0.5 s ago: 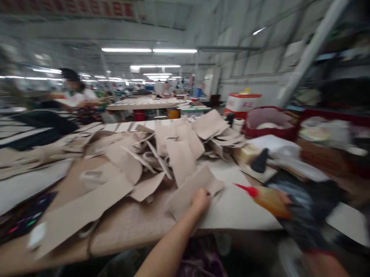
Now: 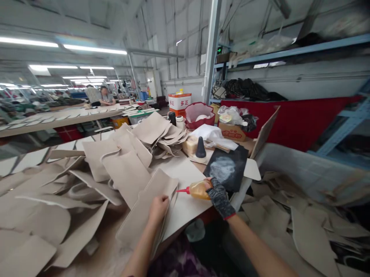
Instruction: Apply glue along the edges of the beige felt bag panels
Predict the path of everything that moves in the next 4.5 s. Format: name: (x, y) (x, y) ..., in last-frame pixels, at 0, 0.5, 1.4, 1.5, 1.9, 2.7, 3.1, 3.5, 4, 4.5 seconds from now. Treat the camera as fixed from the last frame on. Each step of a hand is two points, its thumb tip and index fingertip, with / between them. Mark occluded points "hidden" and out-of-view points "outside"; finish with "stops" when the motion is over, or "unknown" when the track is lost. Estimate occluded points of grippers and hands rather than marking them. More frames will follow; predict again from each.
glue bottle with red nozzle: (199, 190) (196, 187) (196, 191) (196, 191) (196, 193) (192, 220) (190, 234) (216, 184) (197, 176) (197, 178)
beige bag panel with handle: (147, 212) (148, 211) (148, 208) (149, 208) (149, 209) (149, 208) (149, 208) (150, 207) (154, 210) (154, 218)
left hand: (168, 200)/(171, 200) (169, 199)/(171, 199) (169, 200)/(171, 201) (170, 200)/(171, 200) (170, 200)/(171, 200) (170, 199)/(172, 200) (170, 199)/(172, 200) (172, 209)/(177, 209) (149, 203)/(149, 192) (142, 209)/(137, 207)

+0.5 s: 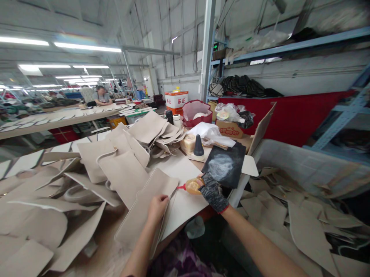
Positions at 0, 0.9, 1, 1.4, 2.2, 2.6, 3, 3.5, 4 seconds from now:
glue bottle with red nozzle: (194, 186) (194, 190) (194, 190) (194, 192) (190, 219) (188, 233) (214, 182) (195, 175) (195, 177)
beige bag panel with handle: (147, 212) (147, 209) (147, 209) (147, 209) (147, 208) (148, 208) (148, 207) (153, 210) (152, 218)
left hand: (167, 198)/(169, 198) (168, 199)/(170, 200) (168, 199)/(170, 200) (168, 199)/(169, 200) (169, 199)/(170, 199) (169, 199)/(171, 199) (171, 208)/(175, 208) (147, 204)/(147, 192) (139, 210)/(134, 208)

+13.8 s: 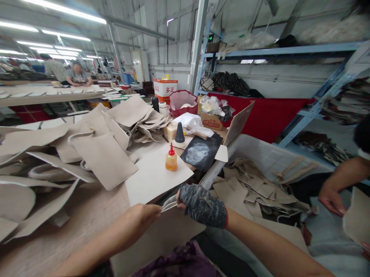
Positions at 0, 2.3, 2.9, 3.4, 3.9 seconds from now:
beige bag panel with handle: (159, 237) hidden hidden hidden (253, 187)

